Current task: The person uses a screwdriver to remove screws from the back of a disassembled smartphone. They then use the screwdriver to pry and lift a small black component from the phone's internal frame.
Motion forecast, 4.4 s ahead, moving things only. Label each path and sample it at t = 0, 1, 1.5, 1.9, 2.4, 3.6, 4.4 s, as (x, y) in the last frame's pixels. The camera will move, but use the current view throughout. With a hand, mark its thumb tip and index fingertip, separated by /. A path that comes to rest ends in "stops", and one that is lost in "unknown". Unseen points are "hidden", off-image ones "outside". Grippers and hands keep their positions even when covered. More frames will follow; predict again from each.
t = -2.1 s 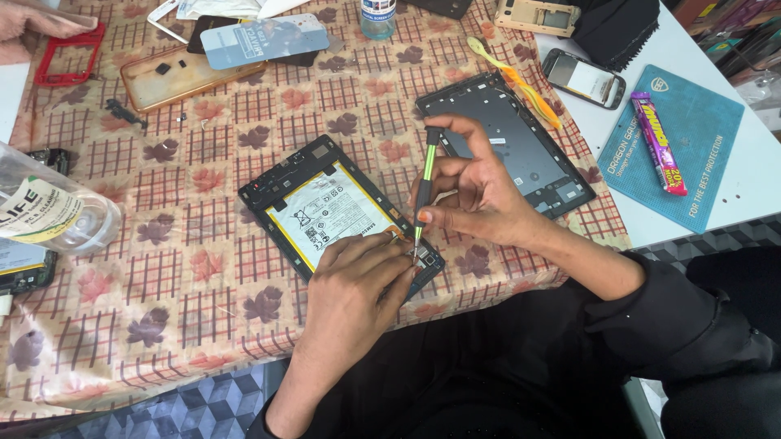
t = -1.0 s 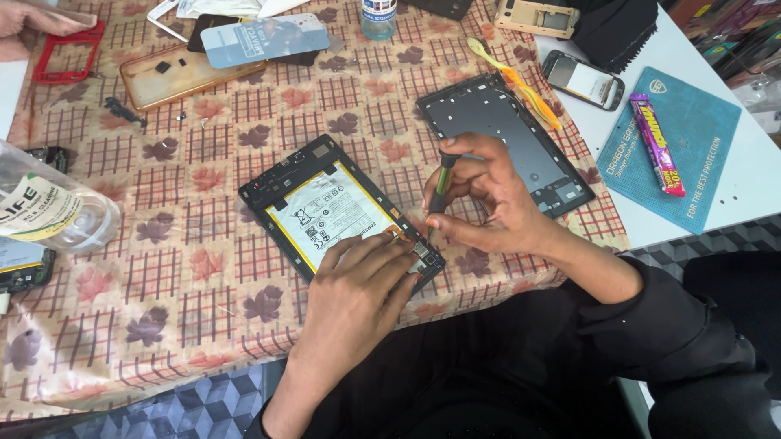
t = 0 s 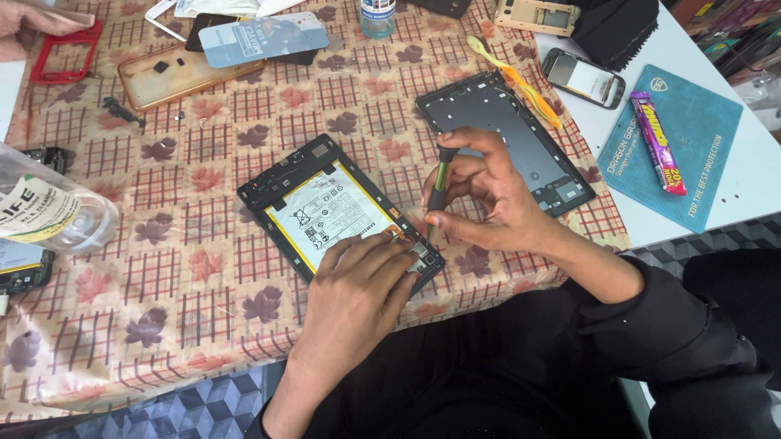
green and black screwdriver: (438, 189) (447, 201) (440, 203) (438, 201) (451, 206) (445, 205) (441, 195)
left hand: (410, 280)/(410, 256) (446, 305)/(419, 242) (430, 296)/(414, 250) (424, 297)/(411, 255) stops
right hand: (432, 217)/(444, 139) (445, 225)/(459, 161) (441, 227)/(449, 167) (440, 227)/(445, 160) (453, 228)/(468, 180) (440, 237)/(462, 176) (438, 228)/(460, 158)

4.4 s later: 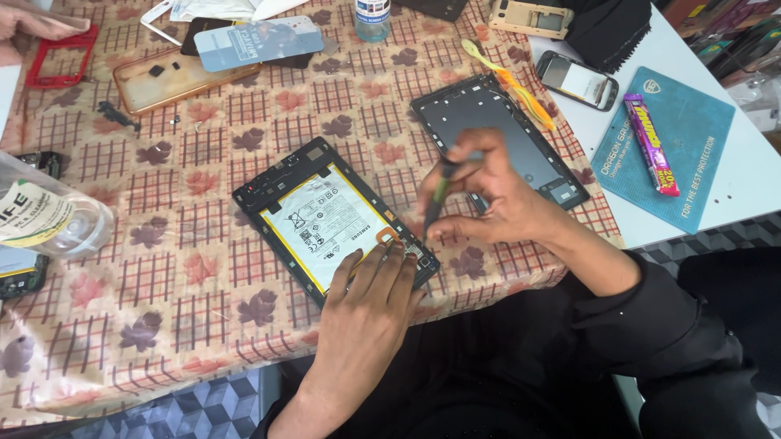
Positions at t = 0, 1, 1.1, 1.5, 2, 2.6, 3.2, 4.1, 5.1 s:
green and black screwdriver: (437, 198) (488, 85) (488, 85) (492, 81) (424, 171) (415, 183) stops
left hand: (422, 294)/(404, 260) (414, 296)/(401, 258) (414, 297)/(402, 259) (412, 296)/(403, 261) (404, 277)/(402, 265) (397, 273)/(398, 255) stops
right hand: (434, 231)/(455, 161) (480, 108)/(522, 47) (481, 107)/(522, 47) (475, 104)/(534, 43) (425, 187)/(437, 108) (419, 202)/(420, 125) (422, 208)/(423, 130) (421, 212)/(427, 132) (424, 209)/(433, 129)

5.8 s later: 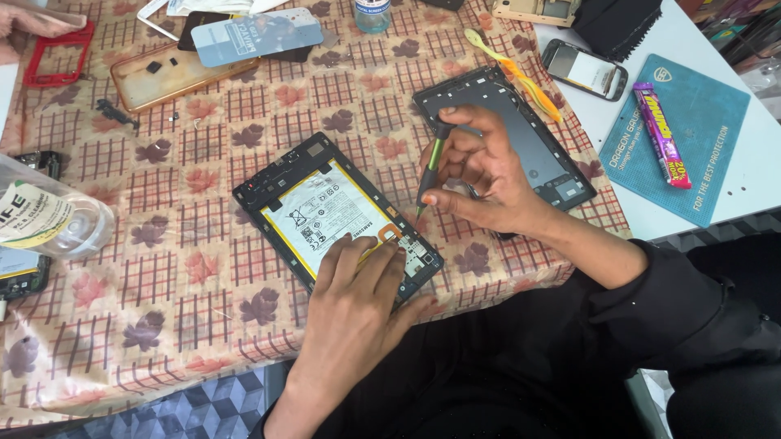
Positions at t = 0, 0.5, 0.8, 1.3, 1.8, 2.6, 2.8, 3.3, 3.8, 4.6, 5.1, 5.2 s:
green and black screwdriver: (431, 169) (427, 178) (418, 199) (420, 188) (414, 190) (419, 192) (423, 183) (510, 75) (494, 77) stops
opened tablet with exposed white battery: (336, 221) (336, 221) (336, 221) (336, 221) (336, 221) (342, 233) (339, 234) (336, 227) (332, 238) (353, 255) stops
left hand: (428, 299)/(396, 258) (431, 307)/(398, 256) (432, 310)/(398, 257) (433, 313)/(397, 258) (431, 312)/(397, 261) (396, 332)/(399, 272) (391, 360)/(394, 275) (434, 270)/(407, 230) (415, 332)/(389, 249) (439, 298)/(378, 213) (438, 296)/(391, 220) (438, 296)/(391, 220)
right hand: (428, 198)/(446, 115) (432, 203)/(439, 138) (423, 219)/(427, 170) (422, 213)/(435, 159) (417, 221)/(423, 164) (424, 223)/(431, 163) (412, 209)/(430, 139) (501, 95)/(545, 24) (483, 96)/(529, 35) stops

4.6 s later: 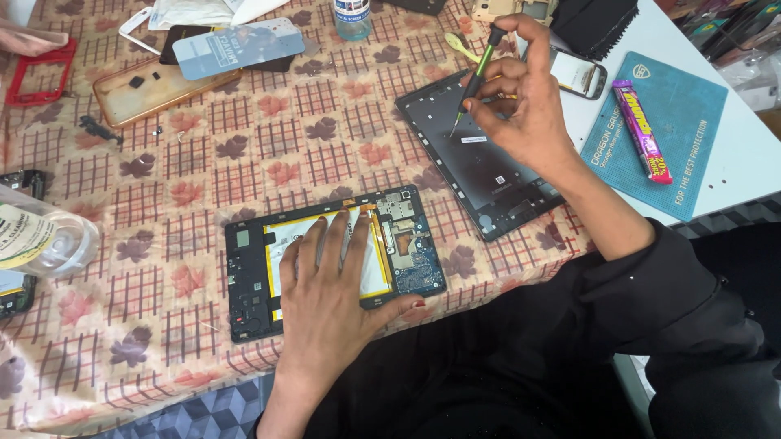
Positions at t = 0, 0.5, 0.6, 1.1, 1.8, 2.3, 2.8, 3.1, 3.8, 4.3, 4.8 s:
green and black screwdriver: (475, 80) (473, 78) (474, 78) (444, 116) (404, 150) (402, 152) (401, 164) (392, 189) (393, 184) stops
left hand: (423, 303)/(359, 219) (422, 301)/(373, 225) (422, 301)/(373, 225) (421, 300)/(375, 225) (419, 300)/(388, 237) (419, 301)/(387, 237) (387, 266)/(364, 232) (380, 264)/(374, 245) (383, 265)/(374, 259) stops
right hand: (473, 102)/(505, 33) (465, 105)/(502, 36) (467, 100)/(504, 34) (437, 138)/(472, 58) (403, 174)/(423, 91) (400, 177)/(418, 99) (402, 191)/(412, 105) (398, 214)/(398, 128) (396, 210)/(400, 124) (397, 213)/(401, 130) (399, 210)/(405, 124)

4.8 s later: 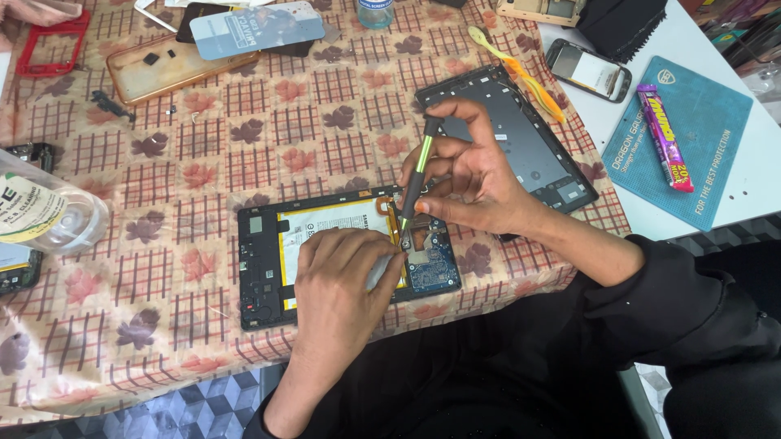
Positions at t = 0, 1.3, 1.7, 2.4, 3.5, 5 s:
green and black screwdriver: (417, 176) (419, 175) (417, 177) (427, 161) (414, 165) (396, 166)
left hand: (398, 259)/(388, 253) (392, 253)/(380, 243) (393, 254)/(380, 243) (403, 258)/(379, 231) (407, 262)/(397, 242) (400, 259)/(394, 241)
right hand: (419, 202)/(431, 115) (420, 201)/(438, 116) (419, 203)/(436, 119) (425, 187)/(452, 106) (421, 178)/(429, 116) (393, 188)/(405, 128)

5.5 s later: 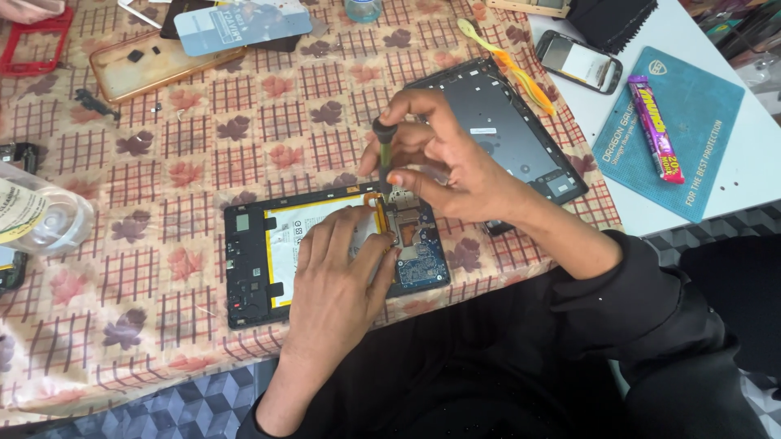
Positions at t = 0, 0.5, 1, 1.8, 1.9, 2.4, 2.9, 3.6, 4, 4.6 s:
green and black screwdriver: (386, 159) (390, 156) (388, 154) (442, 109) (496, 61) (516, 42) (503, 47) (505, 46) (419, 158) (427, 144)
left hand: (393, 255)/(384, 240) (393, 257)/(384, 242) (391, 256)/(383, 240) (397, 268)/(390, 235) (405, 277)/(397, 232) (408, 286)/(400, 229) (409, 294)/(401, 226) (410, 294)/(398, 226) (413, 279)/(394, 217) (408, 283)/(394, 222)
right hand: (391, 175)/(394, 123) (392, 181)/(397, 119) (388, 183)/(394, 124) (430, 120)/(463, 54) (474, 75)/(525, 15) (507, 63)/outside (496, 69)/outside (499, 68)/outside (423, 168)/(413, 90) (432, 157)/(428, 76)

